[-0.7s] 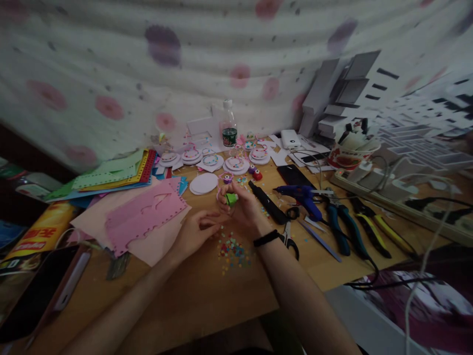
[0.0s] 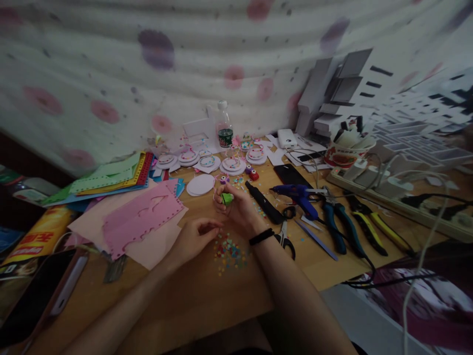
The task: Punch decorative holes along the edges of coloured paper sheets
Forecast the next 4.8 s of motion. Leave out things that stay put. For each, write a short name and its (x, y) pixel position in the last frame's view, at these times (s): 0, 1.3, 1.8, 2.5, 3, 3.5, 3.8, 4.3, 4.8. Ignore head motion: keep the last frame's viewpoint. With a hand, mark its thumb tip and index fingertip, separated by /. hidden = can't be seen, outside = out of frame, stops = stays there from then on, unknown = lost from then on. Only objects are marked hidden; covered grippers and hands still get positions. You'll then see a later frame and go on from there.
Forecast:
pink punched paper sheet: (143, 217) (143, 217) (143, 217) (133, 216) (132, 213) (100, 218) (113, 252) (104, 289) (147, 268)
small green craft punch: (227, 198) (237, 199) (240, 197) (228, 200) (221, 205) (219, 222) (221, 220) (201, 236) (228, 222)
left hand: (220, 229)/(223, 228) (203, 241)/(204, 253) unknown
right hand: (223, 183)/(220, 194) (227, 176)/(227, 193) (232, 178)/(230, 190) (222, 185)/(222, 197) (213, 195)/(216, 203) (205, 213)/(204, 211) (206, 201)/(214, 215) (140, 249)/(189, 243) (181, 227)/(216, 223)

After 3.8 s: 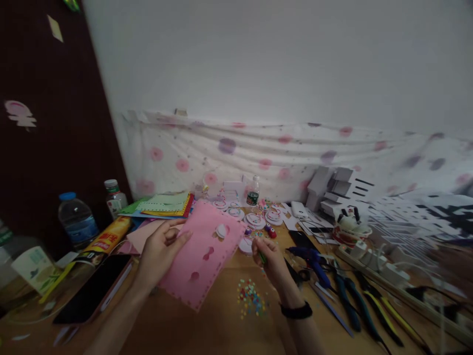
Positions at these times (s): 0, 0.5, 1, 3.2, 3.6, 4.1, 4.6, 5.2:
pink punched paper sheet: (202, 253) (216, 266) (226, 267) (152, 292) (150, 299) (161, 295) (160, 304) (162, 308)
small green craft punch: (262, 254) (265, 252) (276, 250) (222, 306) (221, 304) (224, 308) (222, 318) (222, 323)
left hand: (194, 232)/(188, 224) (209, 239)/(210, 225) (175, 262)/(174, 262) (185, 301)/(191, 282) (171, 283)/(177, 275) (186, 289)/(176, 278) (192, 289)/(181, 288) (199, 299)/(185, 289)
right hand: (256, 238)/(254, 251) (239, 249)/(251, 258) (254, 245)/(263, 252) (196, 296)/(197, 312) (198, 289)/(210, 294) (205, 285)/(212, 316) (200, 299)/(204, 327) (200, 304)/(205, 337)

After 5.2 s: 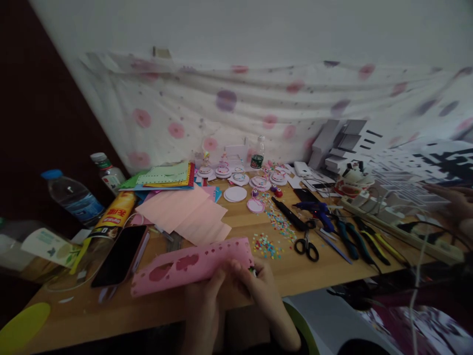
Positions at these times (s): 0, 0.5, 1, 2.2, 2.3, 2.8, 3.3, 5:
pink punched paper sheet: (194, 266) (206, 254) (226, 255) (238, 245) (240, 243) (226, 249) (217, 250) (186, 254)
small green craft punch: (252, 270) hidden hidden (250, 260) (252, 259) (248, 260) hidden hidden
left hand: (227, 255)/(209, 248) (206, 248)/(194, 244) (200, 250)/(194, 253) (182, 246)/(187, 259) (176, 245)/(184, 254) (217, 247)/(219, 244) (213, 249)/(218, 251) (181, 245)/(197, 235)
right hand: (231, 259)/(237, 281) (240, 249)/(244, 278) (226, 258)/(226, 254) (232, 247)/(230, 254) (234, 245)/(232, 254) (231, 246)/(231, 264) (238, 250)/(239, 264) (289, 240)/(281, 269)

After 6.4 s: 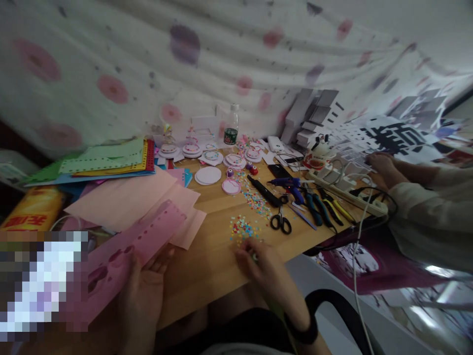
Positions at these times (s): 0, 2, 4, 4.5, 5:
pink punched paper sheet: (126, 258) hidden (127, 257) (130, 259) (151, 211)
small green craft punch: hidden hidden hidden (263, 260) (239, 177)
right hand: (243, 249)/(243, 256) (326, 251)/(325, 258) (231, 244)/(221, 237) (243, 270)/(258, 272) (249, 167)/(235, 163)

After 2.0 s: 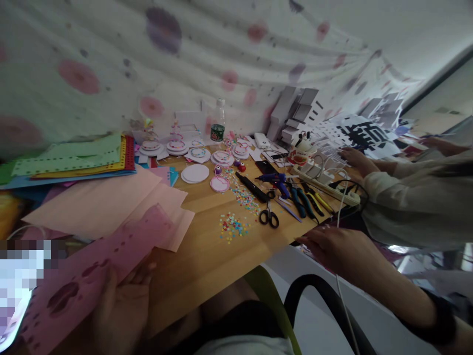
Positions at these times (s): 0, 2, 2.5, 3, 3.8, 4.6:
pink punched paper sheet: hidden (107, 267) (110, 268) (131, 214) (192, 160) (189, 164)
small green craft punch: hidden hidden (254, 255) (228, 173) (233, 165) (235, 162)
right hand: (311, 241)/(310, 247) (221, 242)/(211, 236) (235, 267)/(249, 268) (237, 164)/(223, 159) (233, 166)/(228, 164) (238, 157)/(230, 166)

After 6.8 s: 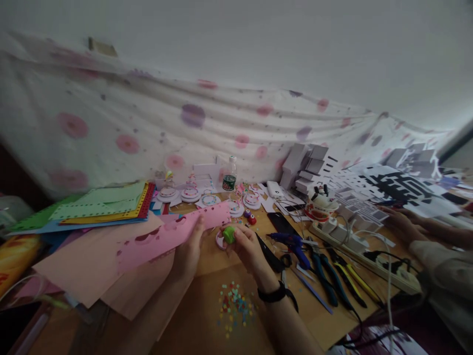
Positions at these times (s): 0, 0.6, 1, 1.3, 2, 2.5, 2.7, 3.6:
pink punched paper sheet: (176, 232) (177, 233) (183, 236) (183, 238) (130, 229) (111, 233) (102, 234) (114, 231)
small green craft punch: (229, 235) (234, 261) (233, 241) (234, 238) (248, 260) (258, 276) (260, 276) (254, 265)
left hand: (204, 215)/(205, 214) (206, 216)/(210, 216) (215, 221)/(214, 219) (214, 221)/(211, 219) (181, 205)/(177, 199) (174, 204)/(169, 196) (169, 203)/(163, 197) (182, 209)/(175, 202)
right hand: (233, 233)/(223, 233) (238, 254)/(224, 258) (238, 248)/(229, 238) (235, 242)/(231, 236) (236, 263)/(234, 269) (258, 262)/(245, 280) (259, 260)/(246, 279) (261, 260)/(253, 265)

